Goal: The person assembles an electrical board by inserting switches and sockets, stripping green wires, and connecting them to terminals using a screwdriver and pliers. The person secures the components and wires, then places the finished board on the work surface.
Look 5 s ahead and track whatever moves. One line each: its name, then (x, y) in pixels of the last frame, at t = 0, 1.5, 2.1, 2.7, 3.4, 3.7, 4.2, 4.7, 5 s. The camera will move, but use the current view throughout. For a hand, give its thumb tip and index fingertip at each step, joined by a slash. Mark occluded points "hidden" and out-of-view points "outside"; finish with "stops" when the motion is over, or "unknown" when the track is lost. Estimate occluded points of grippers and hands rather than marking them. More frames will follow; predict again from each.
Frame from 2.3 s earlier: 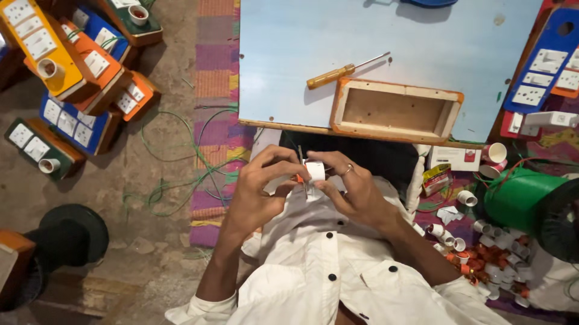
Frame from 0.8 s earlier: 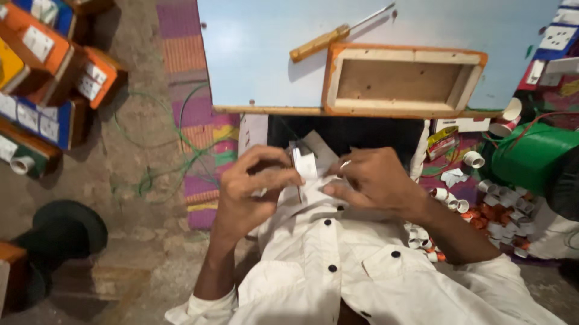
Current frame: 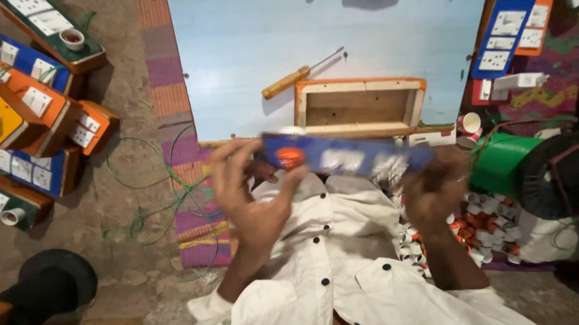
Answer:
blue switchboard panel: (346, 160) (341, 116) (341, 116) (341, 116) (340, 115) (343, 114) (340, 115) stops
yellow-handled screwdriver: (301, 73) (301, 73) (301, 73) (301, 73) (408, 49) (438, 145) (410, 154) (397, 155) (401, 153)
blue-handled wire stripper: hidden hidden (375, 179) (372, 179) (331, 21) stops
long green wire: (172, 185) (174, 189) (184, 188) (180, 189) (180, 185) stops
left hand: (300, 169)/(262, 143) (270, 178)/(284, 167) (363, 168)/(359, 157) (353, 174)/(329, 188) (366, 139)/(349, 134) (381, 134)/(378, 117) (375, 137)/(373, 125) (374, 162)/(354, 153) (346, 151)/(359, 126)
right hand: (397, 166)/(420, 136) outside (360, 187)/(366, 145) (356, 190)/(361, 170) (381, 57)/(390, 29) (427, 154)/(477, 154) (421, 170)/(428, 159) (416, 198)/(421, 188) (402, 195)/(411, 182)

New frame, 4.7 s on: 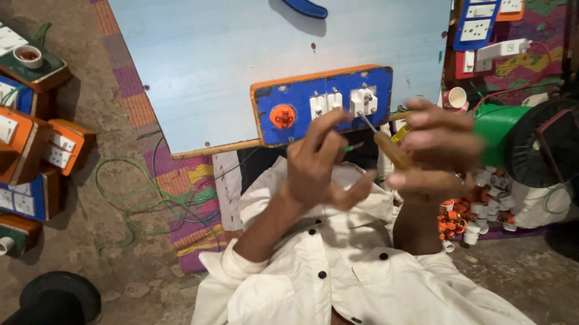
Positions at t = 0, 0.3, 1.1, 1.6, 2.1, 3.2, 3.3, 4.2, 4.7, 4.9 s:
yellow-handled screwdriver: (385, 142) (388, 139) (388, 134) (396, 133) (389, 135) (283, 72) stops
blue-handled wire stripper: (301, 6) (301, 6) (301, 6) (301, 6) (301, 6) (449, 36) (410, 135) (360, 170) (407, 133) (396, 129)
short green wire piece: hidden hidden hidden hidden hidden hidden hidden (350, 116) (360, 114) (377, 103)
left hand: (364, 149)/(341, 143) (335, 141)/(343, 115) (340, 145)/(350, 119) (350, 126)/(360, 106) (351, 130)/(366, 106) (346, 140)/(332, 127) (328, 139)/(321, 128) (347, 167)/(330, 170) (353, 134)/(348, 132) (365, 114)/(370, 101)
right hand: (409, 183)/(414, 172) (393, 183)/(403, 168) (420, 180)/(422, 163) (417, 149)/(424, 137) (405, 130)/(411, 123) (441, 29)/(414, 52) (418, 162)/(391, 141) (350, 180)/(354, 159) (384, 136)/(407, 104) (382, 134)/(405, 98)

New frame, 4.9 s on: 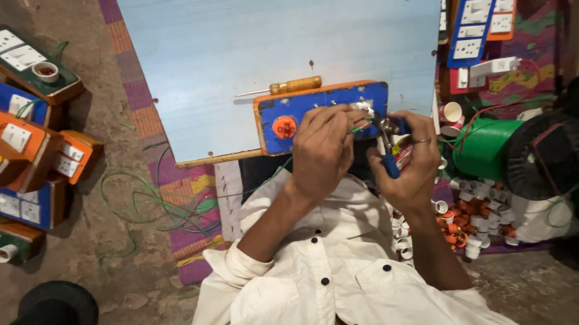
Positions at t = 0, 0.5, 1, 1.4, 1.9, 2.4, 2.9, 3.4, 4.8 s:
yellow-handled screwdriver: (280, 88) (280, 88) (280, 88) (422, 59) (390, 145) (382, 149) (371, 139) (364, 143) (349, 147)
blue-handled wire stripper: (387, 143) (392, 138) (329, 31) (310, 18) stops
short green wire piece: (369, 118) (370, 115) hidden hidden hidden hidden (354, 128) stops
left hand: (357, 129)/(362, 117) (368, 131)/(358, 124) (348, 131)/(330, 139) (356, 118)/(333, 126) (328, 126)/(323, 127) (326, 132)/(326, 126) (344, 132)/(326, 132) (344, 133)/(331, 125) (334, 133)/(311, 143)
right hand: (375, 148)/(396, 114) (387, 154)/(396, 136) (335, 68)/(335, 26) (438, 59)/(448, 36) (348, 141)/(352, 129) (357, 125)/(356, 116) (410, 148)/(428, 141) (394, 153)/(383, 148) (351, 183)/(371, 165)

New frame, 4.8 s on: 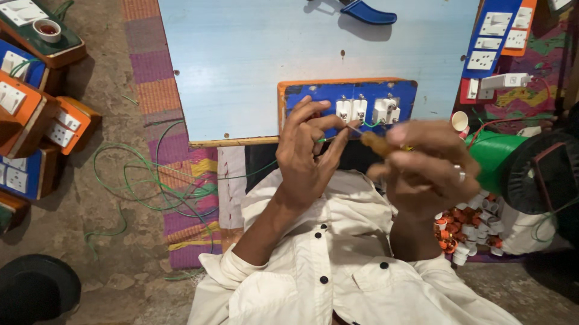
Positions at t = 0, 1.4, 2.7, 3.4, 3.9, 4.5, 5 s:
yellow-handled screwdriver: (375, 142) (380, 145) (323, 74) stops
blue-handled wire stripper: (353, 7) (353, 7) (358, 5) (310, 162) (333, 174) (369, 154) (379, 152)
short green wire piece: hidden hidden hidden hidden (321, 132) (347, 136) (348, 132)
left hand: (351, 127)/(329, 135) (349, 131)/(345, 114) (346, 123)/(342, 101) (291, 145)/(283, 138) (313, 177)/(306, 162) (336, 143)/(318, 156) (374, 154)/(347, 136)
right hand: (370, 179)/(394, 162) (392, 155)/(399, 153) (347, 39)/(366, 2) (305, 178)/(302, 166) (327, 177)/(335, 161) (360, 159)/(381, 132) (377, 155)/(392, 136)

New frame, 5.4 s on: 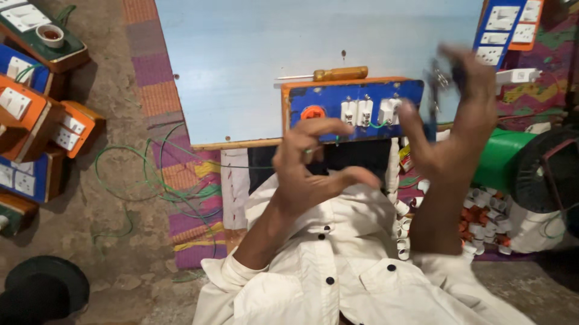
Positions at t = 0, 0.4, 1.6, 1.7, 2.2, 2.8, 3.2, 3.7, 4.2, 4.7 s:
yellow-handled screwdriver: (324, 75) (347, 75) hidden hidden (338, 157) (396, 165) (356, 173) (360, 159) hidden hidden
blue-handled wire stripper: (438, 90) (359, 55) stops
left hand: (366, 165)/(320, 147) (325, 125)/(297, 141) (327, 139)/(297, 140) (327, 134)/(296, 136) (321, 125)/(302, 137) (316, 127)/(296, 136) (313, 128)/(298, 135) (309, 133)/(295, 139) (325, 132)/(295, 139) (311, 136)/(300, 133)
right hand: (407, 104)/(443, 64) (361, 78)/(363, 68) (306, 192)/(309, 175) (321, 179)/(325, 163) (339, 192)/(341, 176) (347, 151)/(362, 131) (326, 138)/(336, 131) (318, 131)/(332, 112) (371, 161)/(375, 147) (326, 173)/(320, 163)

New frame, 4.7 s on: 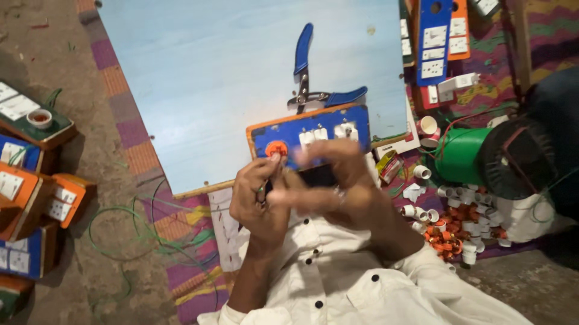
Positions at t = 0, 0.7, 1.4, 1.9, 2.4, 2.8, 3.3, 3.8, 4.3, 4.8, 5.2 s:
blue switchboard panel: (310, 138) (313, 138) (312, 141) (311, 143) (312, 143) (312, 143) (312, 143) (310, 143) (301, 144) stops
yellow-handled screwdriver: hidden hidden (404, 147) (398, 148) (388, 157) (392, 160) (391, 157) (390, 154) (383, 155) (411, 149) (258, 109)
long green wire: (163, 237) (162, 240) (166, 234) (173, 230) (170, 232) (169, 233) (169, 231) (169, 230) (211, 205) (222, 206) (233, 206)
left hand: (283, 168)/(271, 167) (289, 169)/(273, 174) (360, 172)/(330, 176) (366, 150)/(352, 147) (364, 148)/(354, 145) (349, 173)/(347, 162) (350, 171)/(350, 154) (350, 158)/(347, 146) (336, 160)/(351, 134) (360, 144)/(353, 134) (351, 159)/(349, 145)
right hand: (298, 199)/(287, 191) (288, 196)/(282, 185) (435, 158)/(447, 140) (421, 171)/(439, 152) (419, 184)/(417, 166) (405, 212)/(407, 197) (411, 195)/(417, 177) (418, 171)/(427, 165) (387, 167)/(405, 156) (413, 157)/(447, 145) (268, 101)/(274, 77)

